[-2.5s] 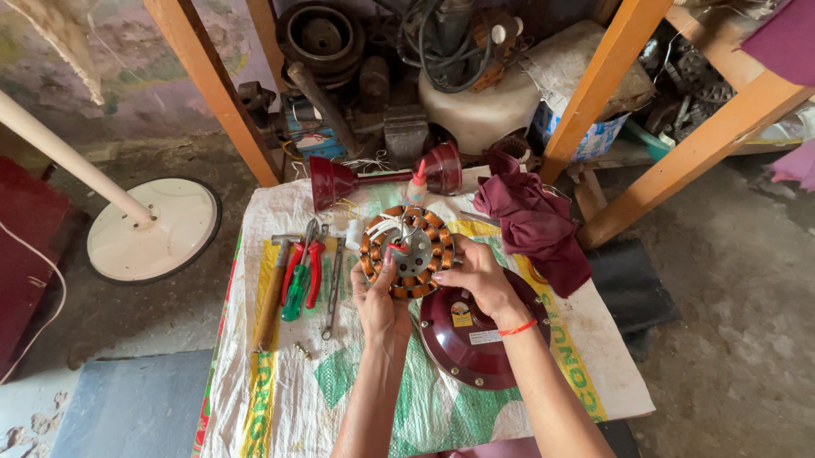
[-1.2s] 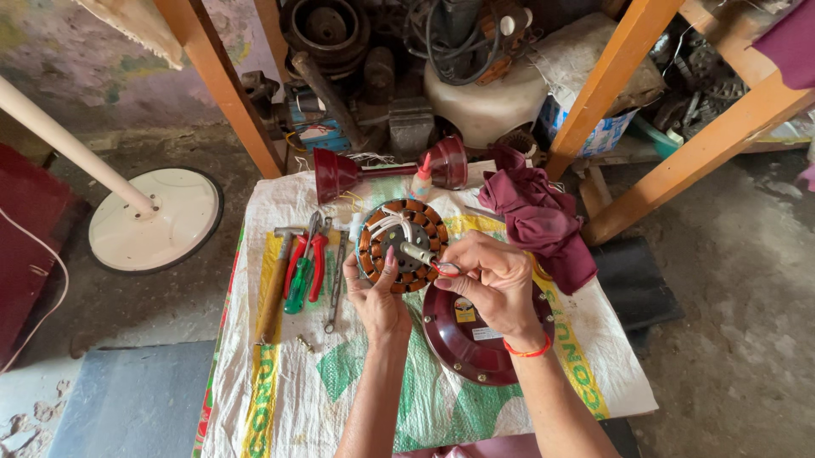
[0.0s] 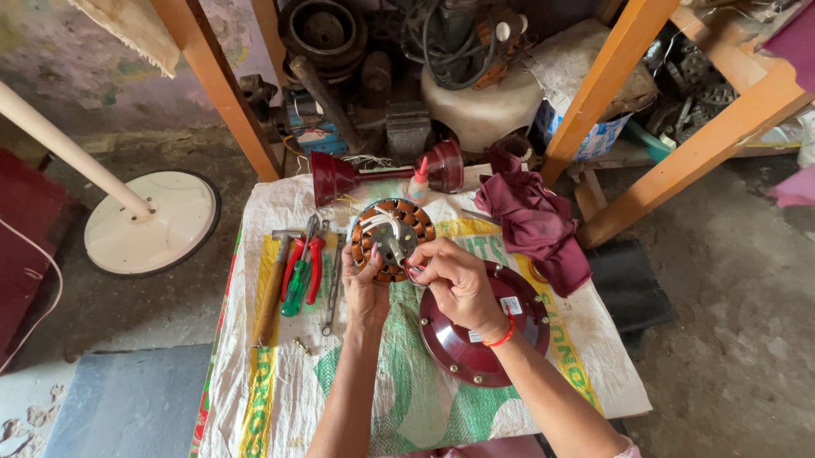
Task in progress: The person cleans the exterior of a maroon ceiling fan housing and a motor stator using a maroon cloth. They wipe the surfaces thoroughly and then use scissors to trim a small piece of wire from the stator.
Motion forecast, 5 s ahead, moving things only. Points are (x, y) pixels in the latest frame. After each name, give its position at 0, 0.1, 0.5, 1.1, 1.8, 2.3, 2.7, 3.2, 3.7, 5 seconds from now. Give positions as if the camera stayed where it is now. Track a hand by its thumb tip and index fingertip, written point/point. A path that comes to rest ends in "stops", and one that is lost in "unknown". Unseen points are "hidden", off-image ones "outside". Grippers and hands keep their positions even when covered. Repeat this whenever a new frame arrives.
copper-wound motor stator: (391, 238) (391, 243) (398, 244) (400, 250) (406, 257) (407, 260) (408, 265) (406, 267) (410, 268) (410, 256)
left hand: (378, 255)/(359, 239) (378, 258)/(362, 242) (384, 266)/(368, 245) (385, 262)/(376, 244) (383, 260)/(380, 244) (382, 260)/(382, 245) stops
right hand: (424, 275)/(424, 280) (409, 277)/(411, 268) (400, 273)/(399, 268) (406, 248)/(400, 247) (399, 238)/(394, 237) (387, 250)/(383, 244) (395, 231)/(391, 235) (385, 237)/(381, 240) (371, 250)/(374, 252) (422, 255)/(430, 251)

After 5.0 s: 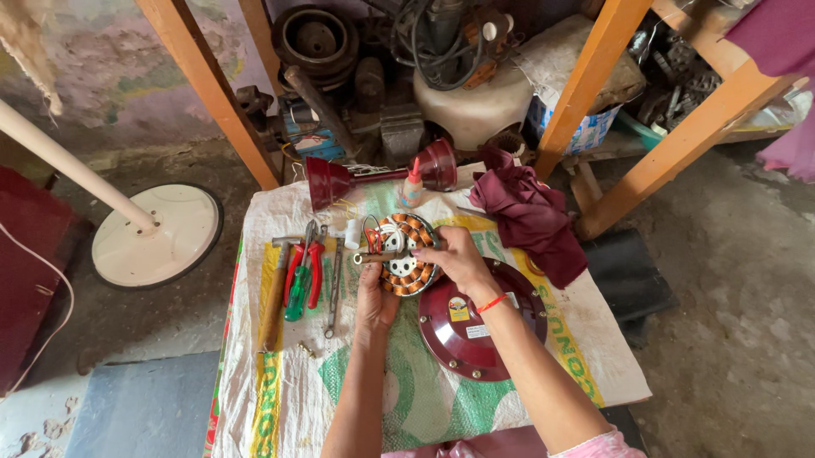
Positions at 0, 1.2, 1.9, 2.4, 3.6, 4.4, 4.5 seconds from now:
copper-wound motor stator: (402, 254) (388, 264) (379, 263) (380, 266) (383, 273) (390, 266) (399, 273)
round maroon fan housing: (483, 321) (483, 321) (483, 321) (475, 314) (484, 248) stops
left hand: (375, 260)/(382, 246) (377, 244)/(414, 240) (366, 243)/(407, 238) (369, 246)/(405, 238) (366, 252)/(401, 244) (375, 246)/(411, 218) (381, 248)/(419, 220)
right hand: (414, 253)/(421, 249) (421, 227)/(420, 219) (435, 234)/(431, 229) (509, 293)/(508, 297) (513, 247)/(527, 246) (438, 277)/(443, 259) (437, 277)/(445, 257)

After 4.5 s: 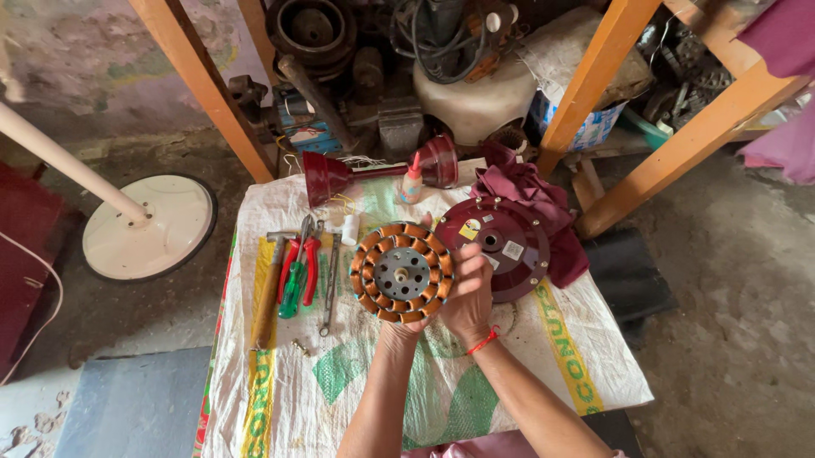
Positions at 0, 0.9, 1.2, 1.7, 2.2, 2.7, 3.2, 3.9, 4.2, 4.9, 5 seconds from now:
copper-wound motor stator: (401, 272) (411, 258) (412, 258) (412, 255) (418, 240) (435, 234) (428, 246) (413, 255) (412, 257) (403, 252) (404, 252)
left hand: (383, 246)/(423, 217) (388, 227)/(444, 210) (381, 223)/(437, 207) (380, 225)/(428, 215) (415, 228)/(375, 204) (405, 260)/(372, 220) (416, 281)/(407, 245) (404, 286)/(402, 257) stops
right hand: (440, 275)/(448, 255) (427, 280)/(442, 255) (446, 284)/(449, 261) (441, 281)/(447, 258) (439, 267)/(451, 235) (475, 240)/(470, 223) (465, 250)/(461, 224) (447, 247)/(438, 224) (444, 248)/(435, 226) (412, 273)/(416, 236) (411, 272)/(417, 237)

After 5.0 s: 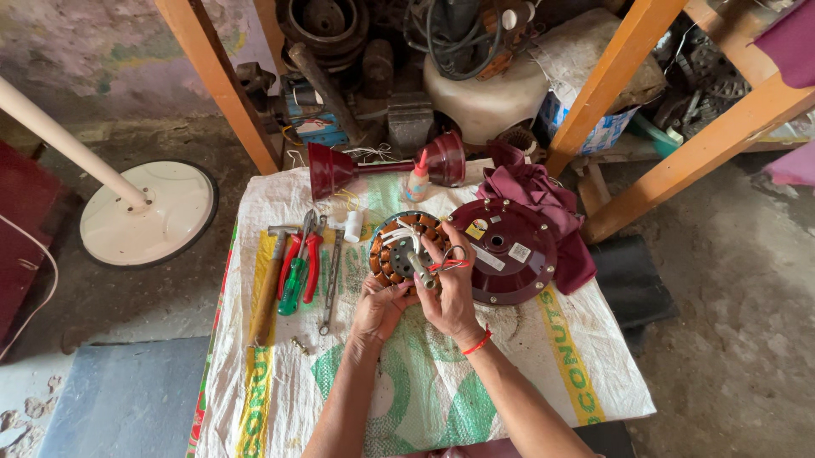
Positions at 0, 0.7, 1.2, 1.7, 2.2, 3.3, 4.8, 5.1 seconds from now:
copper-wound motor stator: (409, 253) (409, 255) (410, 255) (408, 256) (408, 255) (387, 266) (366, 267) (366, 267)
round maroon fan housing: (500, 251) (500, 251) (500, 251) (500, 251) (500, 251) (500, 251) (491, 252) (483, 257)
left hand: (404, 285)/(403, 261) (406, 286)/(404, 259) (405, 285)/(403, 259) (405, 285)/(402, 258) (404, 285)/(406, 261) (359, 278)/(362, 273) (445, 293)/(421, 268) (453, 301)/(431, 270)
right hand: (416, 274)/(423, 239) (411, 272)/(417, 248) (411, 273)/(416, 251) (412, 274)/(418, 254) (413, 271)/(419, 255) (450, 257)/(458, 233) (516, 266)/(545, 241) (515, 283)/(536, 232)

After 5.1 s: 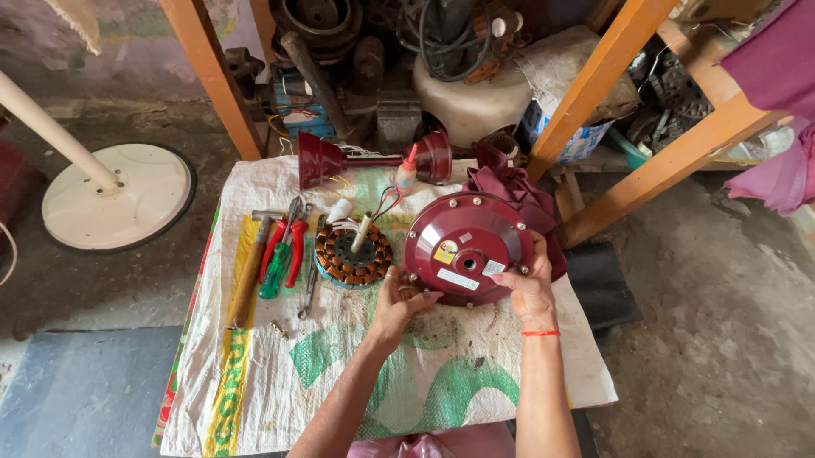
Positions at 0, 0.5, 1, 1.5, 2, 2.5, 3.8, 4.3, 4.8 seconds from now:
round maroon fan housing: (469, 249) (459, 255) (448, 249) (444, 251) (460, 227) (457, 238) (497, 242) stops
left hand: (435, 295)/(416, 265) (429, 295)/(409, 270) (434, 299)/(390, 252) (500, 315)/(415, 241) (523, 270)/(486, 225) (505, 284)/(451, 233) (461, 291)/(444, 258) (343, 273)/(293, 269) (350, 252)/(318, 260)
right hand: (496, 280)/(517, 233) (492, 275)/(508, 230) (481, 261)/(495, 221) (483, 252)/(457, 237) (510, 271)/(471, 239) (495, 268)/(468, 239) (519, 242)/(546, 225) (514, 240)/(541, 226) (409, 264)/(419, 251)

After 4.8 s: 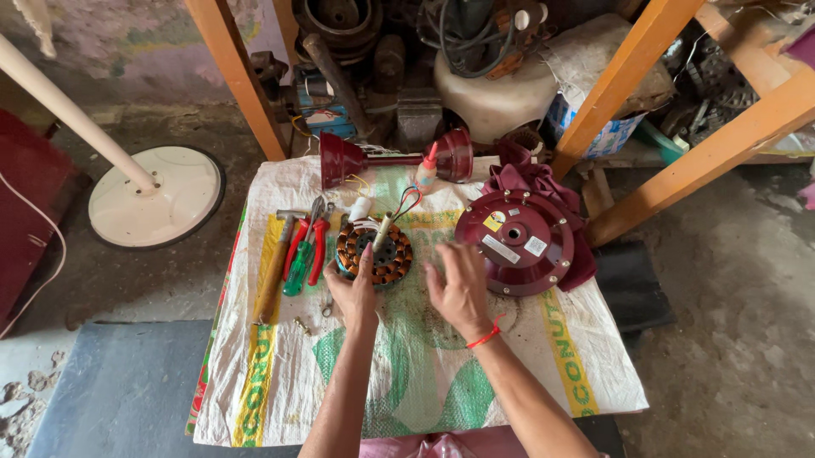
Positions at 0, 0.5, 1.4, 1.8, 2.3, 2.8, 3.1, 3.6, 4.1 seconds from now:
copper-wound motor stator: (374, 254) (373, 253) (403, 255) (404, 253) stops
maroon cloth: (548, 188) (548, 188) (548, 188) (548, 188) (548, 188) (548, 188) (548, 188) (548, 188) (517, 173)
left hand: (368, 247)/(337, 255) (369, 255)/(338, 249) (397, 237)/(394, 225) (396, 227)/(386, 212) (347, 262)/(340, 246) (342, 275)/(340, 259) (341, 274)/(338, 261) (364, 265)/(353, 237) (369, 276)/(359, 258)
right hand: (427, 260)/(437, 247) (421, 276)/(423, 271) (434, 266)/(435, 255) (433, 267)/(435, 260) (430, 265)/(432, 260) (428, 266)/(430, 261) (426, 266)/(428, 262) (434, 263)/(435, 260) (523, 178)/(549, 169)

